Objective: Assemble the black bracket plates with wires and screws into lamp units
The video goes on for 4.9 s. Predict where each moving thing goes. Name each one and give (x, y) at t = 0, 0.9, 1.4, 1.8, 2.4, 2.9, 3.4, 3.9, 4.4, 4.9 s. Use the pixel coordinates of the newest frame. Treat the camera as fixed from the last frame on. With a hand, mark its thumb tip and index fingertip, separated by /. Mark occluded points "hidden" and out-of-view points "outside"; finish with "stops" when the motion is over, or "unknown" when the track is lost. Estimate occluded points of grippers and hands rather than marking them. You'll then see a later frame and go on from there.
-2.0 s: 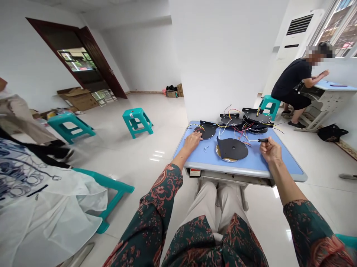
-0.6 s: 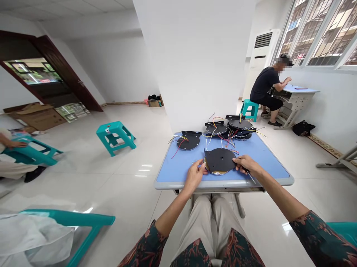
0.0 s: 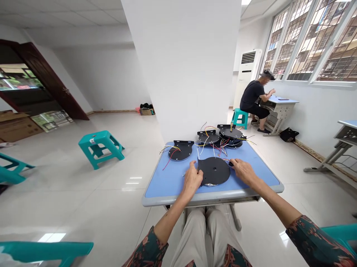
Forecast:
black bracket plate: (214, 171) (185, 155) (184, 154) (188, 154) stops
round tan lamp disc with wires: (211, 183) (208, 173) (204, 170) (206, 173) (207, 172) (209, 174) stops
black-handled screwdriver: (234, 165) (234, 156) stops
left hand: (200, 171)/(197, 161) (179, 163)/(175, 159) (175, 163)/(172, 156) (180, 158)/(176, 152) (183, 155)/(177, 148) (205, 173)/(207, 173) (204, 173)/(207, 173) (205, 172)/(205, 174) (205, 170)/(203, 172) (208, 170)/(205, 169)
right hand: (233, 166)/(231, 165) (207, 168)/(212, 168) (208, 159)/(210, 163) (207, 160)/(209, 164) (206, 161)/(209, 164) (207, 163)/(209, 166) (208, 169)/(207, 166) (210, 170)/(207, 167) (210, 169)/(209, 168) (209, 169)/(210, 168)

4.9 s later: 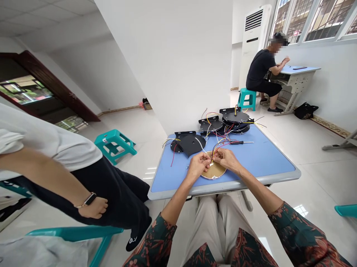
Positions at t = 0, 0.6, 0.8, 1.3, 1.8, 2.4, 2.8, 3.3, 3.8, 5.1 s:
left hand: (212, 161)/(209, 160) (209, 162)/(207, 160) (208, 162)/(206, 161) (210, 159)/(213, 159) (208, 155)/(214, 154) (205, 160)/(206, 157) (210, 164)/(210, 163) (208, 165)/(211, 164) (208, 164)/(211, 163) (210, 162)/(213, 161)

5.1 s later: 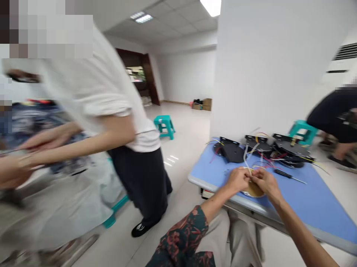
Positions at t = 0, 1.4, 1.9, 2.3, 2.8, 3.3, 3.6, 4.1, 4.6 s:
left hand: (248, 179)/(251, 180) (251, 181)/(250, 181) (252, 178)/(257, 177) (254, 179)/(256, 179) (255, 180)/(256, 181) (260, 172)/(263, 179) (260, 170)/(259, 178) (263, 164)/(263, 169) (268, 155)/(268, 159)
right hand: (252, 177)/(253, 177) (254, 175)/(257, 175) (253, 172)/(259, 170) (259, 165)/(258, 169) (267, 158)/(265, 166) (264, 156)/(262, 162) (264, 153)/(261, 161) (271, 150)/(268, 159) (266, 156)/(267, 167)

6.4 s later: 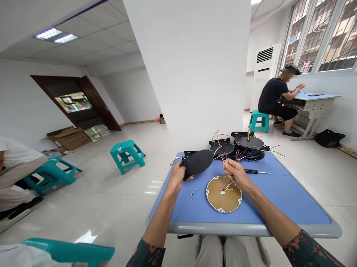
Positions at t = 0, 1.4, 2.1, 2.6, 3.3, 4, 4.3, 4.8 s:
right hand: (224, 162)/(225, 170) (222, 165)/(220, 171) (222, 164)/(219, 171) stops

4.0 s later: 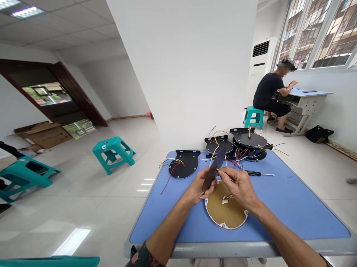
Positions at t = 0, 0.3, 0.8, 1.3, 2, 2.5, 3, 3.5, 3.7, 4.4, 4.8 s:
black bracket plate: (214, 168) (214, 171) (214, 169) (214, 169) (216, 169) (215, 170) (220, 174) (213, 173) (215, 170) (215, 173) (220, 172)
left hand: (218, 175)/(219, 173) (217, 171)/(220, 171) (218, 175)/(217, 181) (217, 174)/(218, 179) (218, 174)/(219, 178) (218, 173)/(215, 184) (218, 172)/(221, 170) (217, 172)/(214, 181) (217, 171)/(213, 182) (219, 173)/(213, 183) (221, 173)/(217, 182)
right hand: (220, 172)/(216, 180) (220, 172)/(216, 179) (220, 172)/(215, 177) (221, 172)/(215, 177) (220, 171)/(219, 179) (220, 174)/(218, 179) (221, 175)/(223, 183) (221, 173)/(222, 177) (221, 173)/(221, 175) (220, 174)/(223, 177) (221, 174)/(224, 178)

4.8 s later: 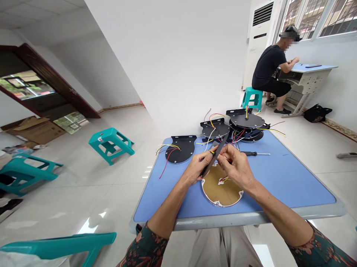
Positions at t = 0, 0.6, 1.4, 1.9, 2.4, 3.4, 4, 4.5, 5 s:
black bracket plate: (216, 154) (211, 154) (211, 152) (212, 151) (217, 155) (213, 151) (218, 159) (217, 158) (218, 167)
left hand: (216, 154)/(214, 164) (214, 154)/(209, 165) (211, 152)/(209, 164) (213, 153)/(209, 165) (214, 154)/(217, 161) (209, 151)/(209, 146) (214, 156)/(212, 151) (212, 158)/(210, 149) (212, 164)/(212, 152)
right hand: (216, 156)/(220, 159) (218, 154)/(219, 157) (222, 156)/(216, 160) (221, 156)/(216, 161) (219, 154)/(221, 154) (216, 163)/(219, 172) (221, 163)/(218, 168) (222, 150)/(226, 153) (204, 154)/(211, 162)

